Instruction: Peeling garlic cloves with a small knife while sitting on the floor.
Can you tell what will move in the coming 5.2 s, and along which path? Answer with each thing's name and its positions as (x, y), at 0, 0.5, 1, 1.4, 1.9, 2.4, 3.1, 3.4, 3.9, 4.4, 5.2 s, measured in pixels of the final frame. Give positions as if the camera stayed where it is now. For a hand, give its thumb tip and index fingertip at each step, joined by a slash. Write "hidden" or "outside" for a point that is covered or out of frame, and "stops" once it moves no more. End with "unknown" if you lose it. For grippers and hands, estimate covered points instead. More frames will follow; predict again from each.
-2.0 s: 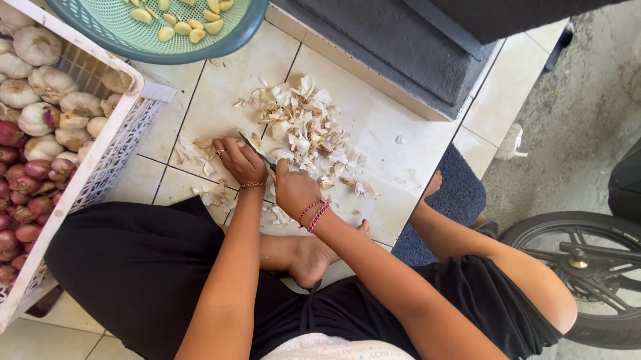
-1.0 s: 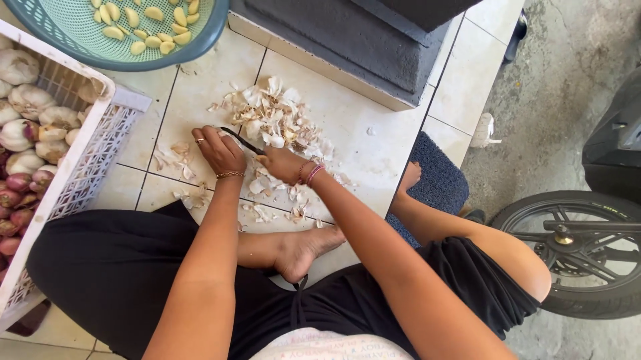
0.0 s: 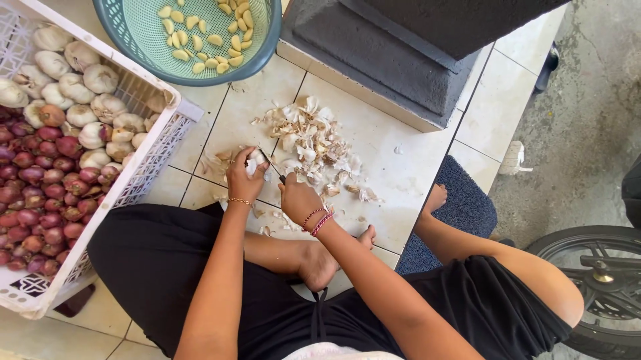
small black knife: (277, 172) (268, 163) (274, 167) (275, 171) (270, 163) (273, 166) (291, 159) (300, 164) (298, 144) (319, 129) (338, 172)
garlic bulb: (255, 160) (252, 161) (253, 157) (250, 158) (254, 162) (253, 159) (266, 156) (265, 155) (279, 156) (282, 145) (321, 188)
broken half of a garlic bulb: hidden hidden hidden hidden hidden hidden hidden hidden hidden (265, 149) (60, 4)
left hand: (266, 165)/(253, 149) (261, 164)/(250, 149) (262, 160)/(251, 150) (259, 159)/(249, 149) (261, 161)/(249, 150) (257, 164)/(247, 152) (253, 167)/(254, 146) (240, 158)/(239, 151) (278, 158)/(272, 147) (260, 143)/(266, 125) outside
right hand: (281, 186)/(293, 182) (274, 178)/(285, 177) (280, 180)/(291, 177) (282, 188)/(293, 187) (276, 177)/(288, 175) (272, 176)/(285, 175) (293, 174)/(296, 180) (297, 176)/(301, 189) (290, 156)/(293, 150) (301, 147)/(297, 133) (324, 182)/(323, 179)

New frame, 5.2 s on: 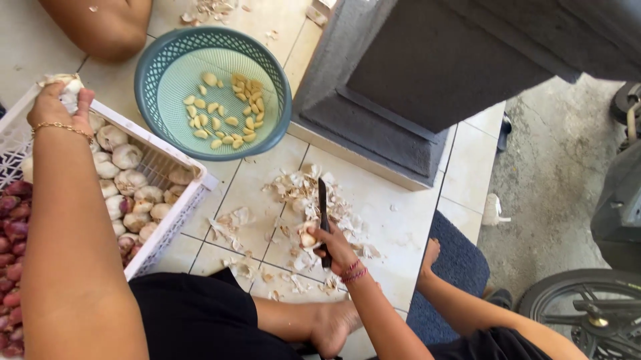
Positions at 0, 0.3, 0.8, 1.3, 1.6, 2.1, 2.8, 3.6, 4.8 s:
small black knife: (324, 220) (317, 218) (305, 201) (313, 206) (335, 206) (320, 221) (364, 234) (356, 244) (313, 251)
garlic bulb: (309, 237) (302, 233) (285, 220) (288, 231) (282, 241) (152, 130) (251, 200) (277, 215) (269, 232)
broken half of a garlic bulb: (68, 92) (90, 83) hidden hidden hidden hidden hidden (65, 36) (65, 36)
left hand: (61, 80)/(55, 78) (71, 86)/(57, 92) (291, 234)/(286, 215) (277, 237)/(290, 216) (276, 243)/(292, 218) (142, 123)/(143, 120) (263, 205)/(252, 203) (277, 225)/(273, 209) (281, 239)/(273, 230)
right hand: (311, 231)/(310, 228) (306, 231)/(307, 226) (296, 221)/(301, 216) (306, 228)/(306, 223) (320, 215)/(317, 213) (313, 238)/(317, 235) (359, 246)/(355, 241) (351, 252)/(345, 247) (309, 263)/(314, 262)

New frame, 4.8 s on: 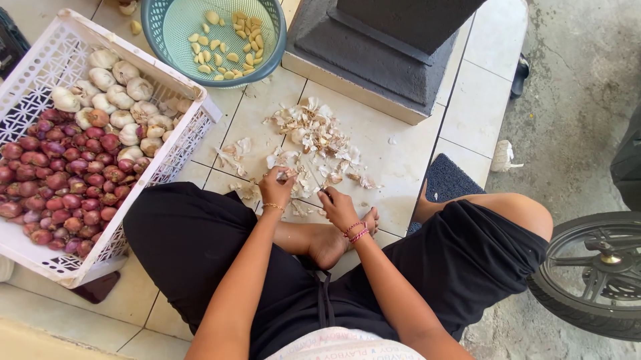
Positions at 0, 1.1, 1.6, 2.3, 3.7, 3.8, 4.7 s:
small black knife: (320, 186) (303, 186) (304, 186) (330, 181) (309, 181) (307, 181) (305, 186)
garlic bulb: (284, 175) (285, 170) (283, 173) (284, 182) hidden hidden (299, 204)
left hand: (294, 179)/(287, 171) (291, 177)/(283, 169) (291, 178)/(284, 172) (282, 180)/(279, 172) (300, 192)/(300, 191) (300, 194)/(299, 195) (295, 185)/(295, 179)
right hand: (317, 195)/(322, 198) (308, 195)/(319, 194) (308, 195)/(319, 194) (331, 195)/(333, 174) (306, 200)/(306, 191) (304, 201)/(308, 198) (311, 191)/(305, 180)

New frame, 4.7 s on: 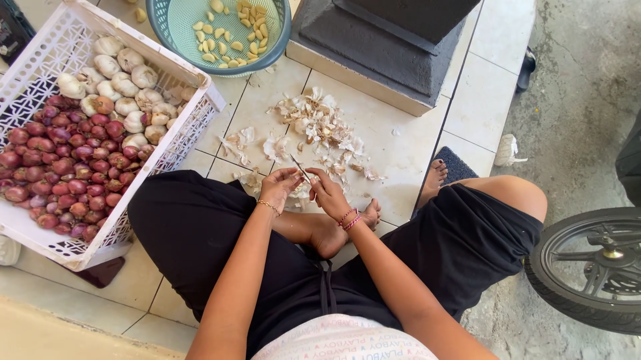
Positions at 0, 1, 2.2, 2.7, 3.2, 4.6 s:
small black knife: (306, 175) (299, 174) (297, 169) (301, 167) (309, 166) (324, 172)
garlic clove: (301, 174) (297, 178) (297, 174) (301, 174) (286, 175) (300, 172)
right hand: (312, 180)/(306, 169) (307, 185)/(303, 169) (305, 178)/(301, 166) (308, 174)/(302, 171) (315, 174)/(311, 167) (321, 179)/(325, 174)

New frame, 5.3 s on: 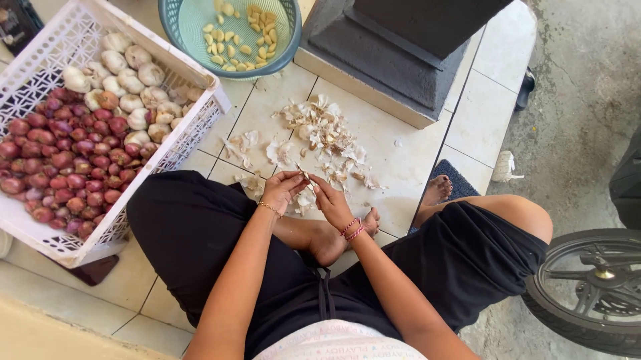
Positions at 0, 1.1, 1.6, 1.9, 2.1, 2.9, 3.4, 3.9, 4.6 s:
small black knife: (309, 183) (311, 179) (330, 174) (335, 169) (339, 167) (336, 159) (320, 190) (297, 186) (295, 186)
garlic clove: (304, 176) (303, 176) (289, 172) (247, 60) hidden hidden hidden hidden hidden
garlic clove: hidden hidden hidden hidden hidden (277, 183) (296, 183) (292, 181) (292, 186)
left hand: (299, 177)/(300, 174) (301, 178)/(300, 170) (288, 170)/(289, 164) (244, 64)/(247, 70) (298, 113)/(292, 114) (291, 182)/(285, 180) (291, 178)/(293, 175) (290, 182)/(291, 174) (289, 183)/(290, 181)
right hand: (314, 189)/(308, 175) (318, 187)/(311, 177) (333, 176)/(328, 170) (331, 178)/(328, 174) (334, 175)/(334, 179) (332, 169)/(336, 152) (319, 186)/(316, 166) (306, 197)/(298, 179) (306, 198)/(299, 180)

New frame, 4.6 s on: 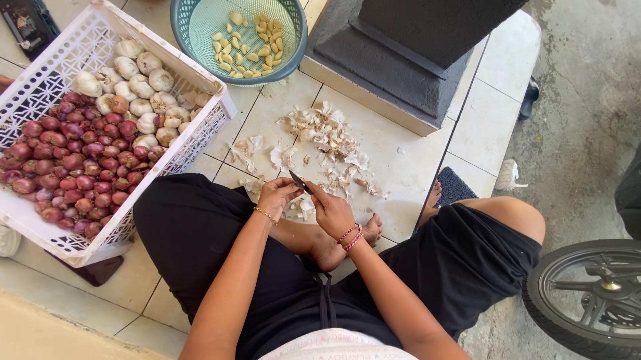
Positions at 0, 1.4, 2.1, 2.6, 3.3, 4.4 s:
small black knife: (303, 186) (303, 185) (320, 178) (319, 188) (308, 183) (312, 180)
right hand: (313, 198)/(307, 180) (311, 196)/(304, 179) (322, 188)/(317, 173) (320, 190)/(321, 179) (314, 191)/(308, 176) (319, 190)/(314, 177)

